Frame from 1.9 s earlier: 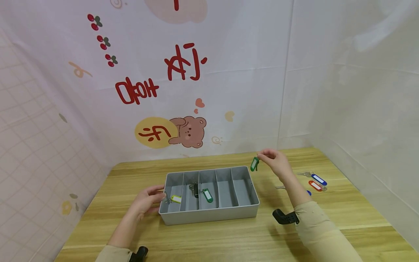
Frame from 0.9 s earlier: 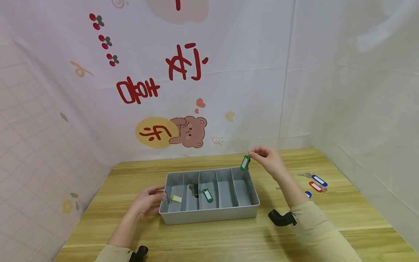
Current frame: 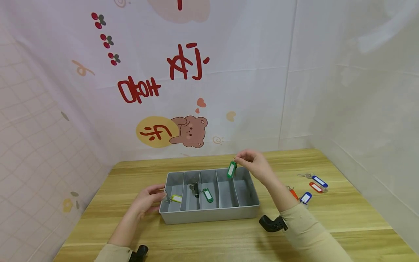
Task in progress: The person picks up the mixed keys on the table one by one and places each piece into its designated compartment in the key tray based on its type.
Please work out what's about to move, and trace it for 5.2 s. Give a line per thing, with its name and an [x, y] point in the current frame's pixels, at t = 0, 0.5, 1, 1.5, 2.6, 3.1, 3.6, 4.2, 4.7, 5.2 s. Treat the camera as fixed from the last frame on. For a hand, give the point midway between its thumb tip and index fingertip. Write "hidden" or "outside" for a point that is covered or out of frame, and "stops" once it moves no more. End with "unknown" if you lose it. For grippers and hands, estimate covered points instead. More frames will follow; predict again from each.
key with green tag: [232, 170] [221, 173] [213, 174] [208, 176] [206, 185] [208, 188] [210, 192] stops
right hand: [235, 161] [224, 163] [214, 164] [209, 166] [209, 178] [209, 181] [209, 176] [212, 176] [215, 174] [222, 173]

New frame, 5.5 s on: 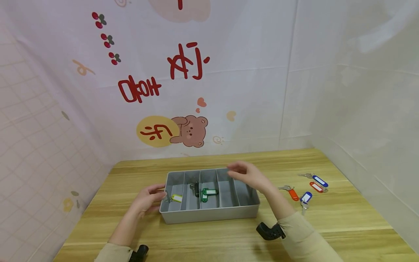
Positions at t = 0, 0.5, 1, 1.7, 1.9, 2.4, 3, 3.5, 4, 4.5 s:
right hand: [229, 172] [242, 171] [251, 173] [268, 176] [273, 176] [282, 179] [292, 186] [298, 190] [302, 192] [304, 195]

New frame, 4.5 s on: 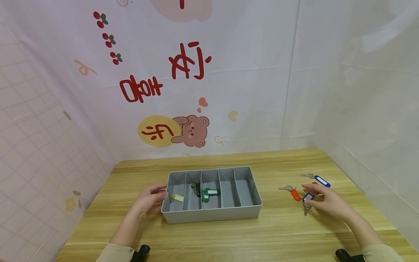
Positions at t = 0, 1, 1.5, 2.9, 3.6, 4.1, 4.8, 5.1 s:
key with blue tag: [308, 199] [305, 202] [306, 203] [306, 195] [295, 191] [284, 186] [269, 179] [263, 176]
right hand: [306, 195] [305, 200] [305, 202] [311, 193] [300, 186] [289, 180] [275, 172] [268, 169]

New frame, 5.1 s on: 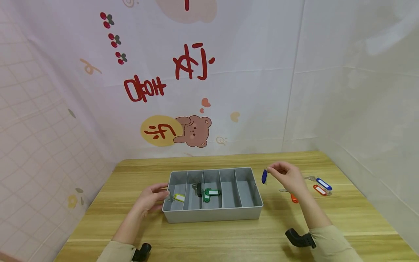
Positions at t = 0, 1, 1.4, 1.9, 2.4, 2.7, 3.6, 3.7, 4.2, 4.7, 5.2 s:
key with blue tag: [264, 177] [245, 171] [237, 174] [232, 177] [232, 179] [231, 180] [227, 191] stops
right hand: [270, 171] [248, 164] [240, 167] [234, 170] [234, 172] [233, 173] [233, 173] [234, 172] [236, 171] [241, 170] [246, 170]

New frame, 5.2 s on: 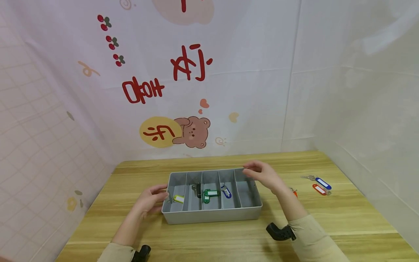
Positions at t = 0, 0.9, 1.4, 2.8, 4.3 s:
right hand: [245, 170] [262, 170] [270, 172] [300, 170] [321, 173]

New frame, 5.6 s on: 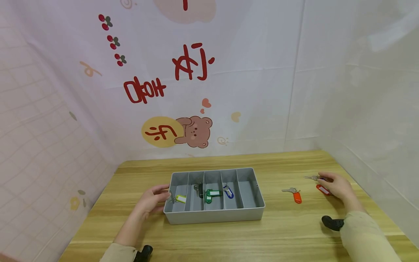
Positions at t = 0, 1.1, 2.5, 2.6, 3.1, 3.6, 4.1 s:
key with blue tag: [320, 180] [321, 183] [309, 169] [307, 168] [298, 163] [288, 162] [278, 165]
right hand: [321, 178] [322, 177] [314, 161] [312, 159] [303, 154] [291, 153] [280, 155]

